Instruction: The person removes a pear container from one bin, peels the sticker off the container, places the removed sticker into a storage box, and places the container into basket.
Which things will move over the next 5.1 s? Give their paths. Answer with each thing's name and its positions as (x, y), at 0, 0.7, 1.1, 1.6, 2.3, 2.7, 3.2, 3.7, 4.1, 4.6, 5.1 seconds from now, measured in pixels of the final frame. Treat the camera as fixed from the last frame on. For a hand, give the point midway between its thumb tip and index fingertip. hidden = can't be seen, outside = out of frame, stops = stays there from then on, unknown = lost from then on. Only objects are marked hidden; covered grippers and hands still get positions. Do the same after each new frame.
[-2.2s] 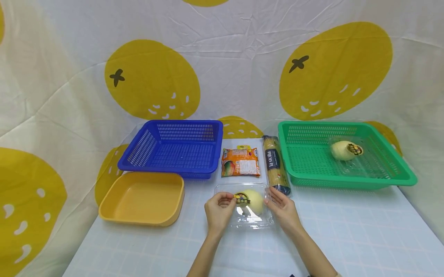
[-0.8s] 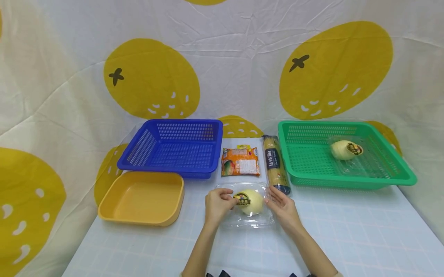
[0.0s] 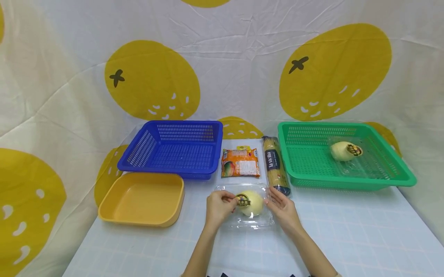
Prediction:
round black and gold sticker: (243, 201) (242, 201) (242, 200) (243, 200) (244, 200) (245, 201) (245, 201) (246, 201) (243, 200) (241, 195) (229, 188)
left hand: (237, 202) (232, 196) (233, 196) (236, 197) (237, 196) (240, 200) (238, 201) (238, 201) (239, 201) (230, 196) (220, 190)

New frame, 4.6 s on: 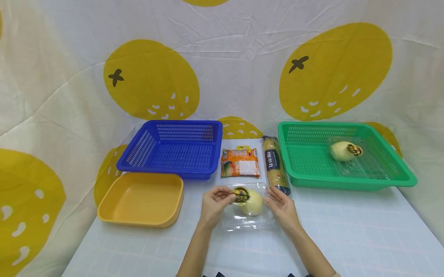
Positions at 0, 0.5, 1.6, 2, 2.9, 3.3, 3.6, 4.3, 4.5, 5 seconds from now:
clear plastic container with pear: (245, 207) (244, 206) (244, 207) (244, 207) (243, 207) (244, 207) (244, 207) (243, 207) (242, 203) (238, 191)
round black and gold sticker: (241, 195) (228, 188) (144, 198) (143, 200) (138, 201) stops
left hand: (230, 196) (219, 190) (135, 199) (134, 203) (189, 189) (214, 202) (215, 204) (215, 207) (213, 203) (208, 189)

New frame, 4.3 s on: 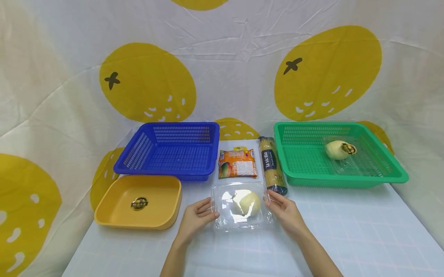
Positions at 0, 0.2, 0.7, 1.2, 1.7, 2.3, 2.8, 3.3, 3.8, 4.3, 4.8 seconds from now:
clear plastic container with pear: (241, 207) (240, 203) (236, 191) (232, 172) (217, 154) (195, 144) (183, 143) (181, 147) (182, 154) (181, 153) (178, 152)
left hand: (213, 208) (211, 204) (207, 190) (203, 169) (189, 149) (168, 143) (157, 149) (161, 153) (162, 157) (167, 159) (164, 157)
right hand: (267, 198) (267, 196) (265, 186) (261, 169) (243, 149) (219, 134) (206, 135) (201, 134) (198, 138) (197, 142) (187, 151)

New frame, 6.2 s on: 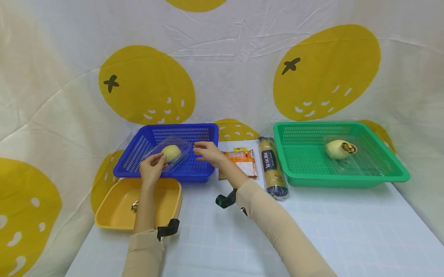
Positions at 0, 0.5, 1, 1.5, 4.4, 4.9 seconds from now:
clear plastic container with pear: (167, 155) (167, 154) (167, 155) (167, 155) (154, 155) (154, 155)
clear plastic container with pear: (346, 154) (346, 154) (346, 154) (346, 154) (331, 154) (326, 155)
round black and gold sticker: (348, 148) (348, 148) (348, 148) (348, 148) (331, 147) (324, 149)
left hand: (162, 156) (170, 154) (174, 150) (181, 145) (311, 145) (316, 155)
right hand: (192, 147) (226, 146) (284, 145) (334, 145) (353, 153) (341, 157)

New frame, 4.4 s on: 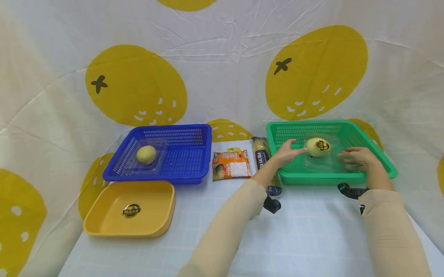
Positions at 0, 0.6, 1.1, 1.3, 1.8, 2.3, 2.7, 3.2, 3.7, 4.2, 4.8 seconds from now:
clear plastic container with pear: (323, 153) (318, 154) (318, 147) (319, 144) (308, 149) (287, 163) (267, 176) (241, 195) (231, 208) stops
round black and gold sticker: (323, 145) (316, 148) (316, 138) (317, 135) (306, 138) (284, 153) (265, 166) (239, 186) (229, 198) (232, 198) (234, 200)
left hand: (303, 145) (308, 154) (302, 145) (302, 143) (287, 148) (265, 167) (244, 181) (218, 200) (208, 205) (212, 197) (219, 189)
right hand: (344, 151) (332, 156) unknown

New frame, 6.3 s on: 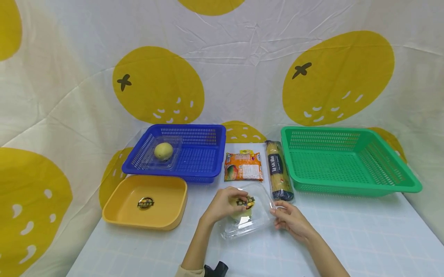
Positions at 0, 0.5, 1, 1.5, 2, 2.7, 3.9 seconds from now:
right hand: (271, 212) (275, 218) stops

